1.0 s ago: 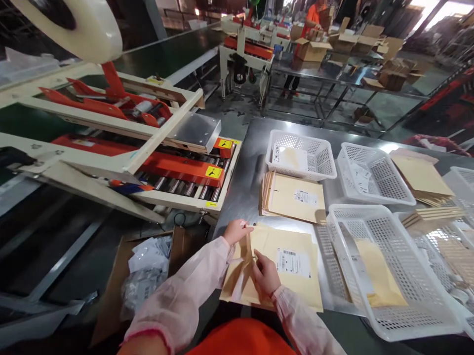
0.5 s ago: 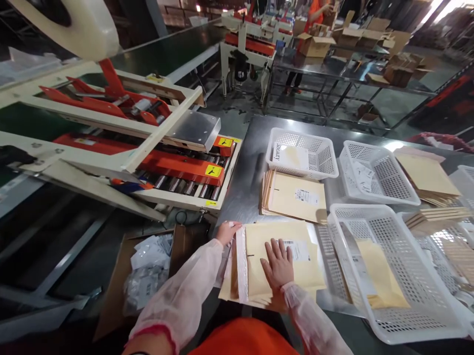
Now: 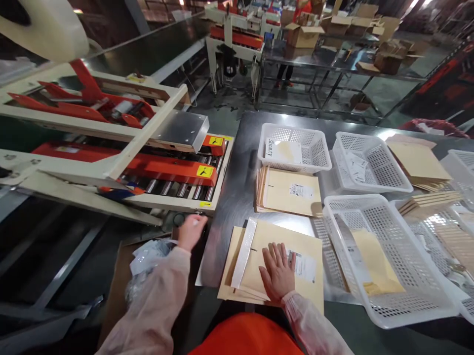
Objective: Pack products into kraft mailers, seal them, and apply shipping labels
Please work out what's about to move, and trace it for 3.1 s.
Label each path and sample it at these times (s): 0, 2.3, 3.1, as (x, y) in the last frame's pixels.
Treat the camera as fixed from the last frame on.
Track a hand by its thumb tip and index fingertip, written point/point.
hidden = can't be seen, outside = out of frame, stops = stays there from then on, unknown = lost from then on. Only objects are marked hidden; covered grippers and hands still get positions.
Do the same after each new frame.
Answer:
labeled kraft mailer: (278, 261) hidden (287, 194)
labeled kraft mailer: hidden (284, 203) (284, 276)
white beauty product packet: (284, 151) (221, 227) hidden
white adhesive liner strip: (196, 223) (185, 275) (214, 306)
left hand: (207, 221)/(208, 223) (203, 242)/(203, 238) (250, 251)/(252, 243)
right hand: (263, 267)/(265, 249) (262, 214)/(255, 203) (255, 270)/(252, 258)

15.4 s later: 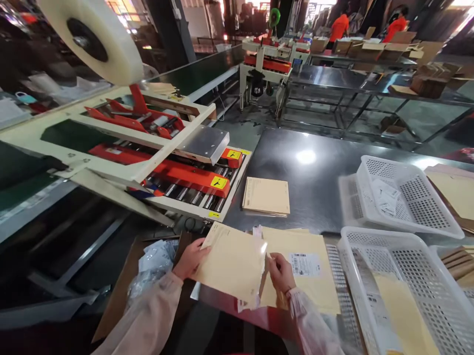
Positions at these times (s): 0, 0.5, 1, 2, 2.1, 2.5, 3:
labeled kraft mailer: (298, 270) (309, 280) (280, 279) (286, 314) (288, 304) (298, 308) (296, 313)
left hand: (215, 247)/(214, 242) (220, 244)/(220, 242) (258, 266)/(259, 270) unknown
right hand: (268, 258)/(267, 259) (266, 268)/(266, 269) (253, 268)/(252, 267) (283, 298)/(286, 279) (289, 292)/(292, 275) (287, 288)/(289, 271) (291, 252)/(291, 251)

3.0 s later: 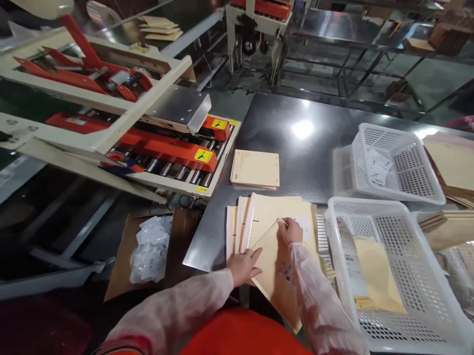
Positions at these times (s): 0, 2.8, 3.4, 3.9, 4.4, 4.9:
flat tan product packet: hidden (203, 233) (229, 229) hidden hidden hidden
labeled kraft mailer: hidden (270, 225) (277, 244) (265, 248) stops
white adhesive liner strip: hidden (161, 276) (191, 280) hidden hidden hidden
white adhesive liner strip: hidden hidden hidden hidden (223, 241) (200, 240)
left hand: (259, 265)/(259, 247) (180, 231)/(181, 234) (216, 229)/(219, 233) (242, 213)/(246, 211) (243, 211)/(242, 209) (202, 198)/(197, 205)
right hand: (280, 221)/(281, 221) (250, 233)/(251, 222) (251, 243)/(257, 223) (238, 247)/(245, 226) (256, 245)/(258, 232) (258, 240)/(260, 228)

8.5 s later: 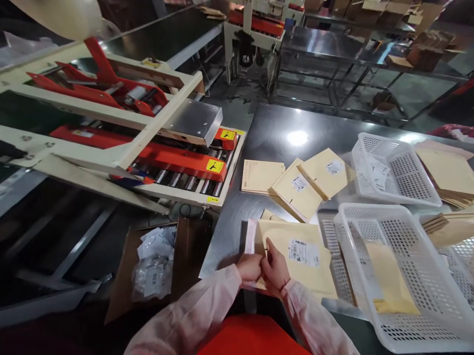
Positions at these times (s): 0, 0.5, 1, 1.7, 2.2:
white adhesive liner strip: hidden (217, 233) (205, 247) (229, 256) hidden
left hand: (263, 265)/(266, 268) (253, 217)/(251, 220) (219, 214)/(216, 213) (270, 253)/(268, 257) (256, 188)/(244, 185)
right hand: (264, 257)/(265, 238) (269, 249)/(270, 237) (269, 259)/(271, 243) (275, 258)/(278, 243) (298, 207)/(298, 197)

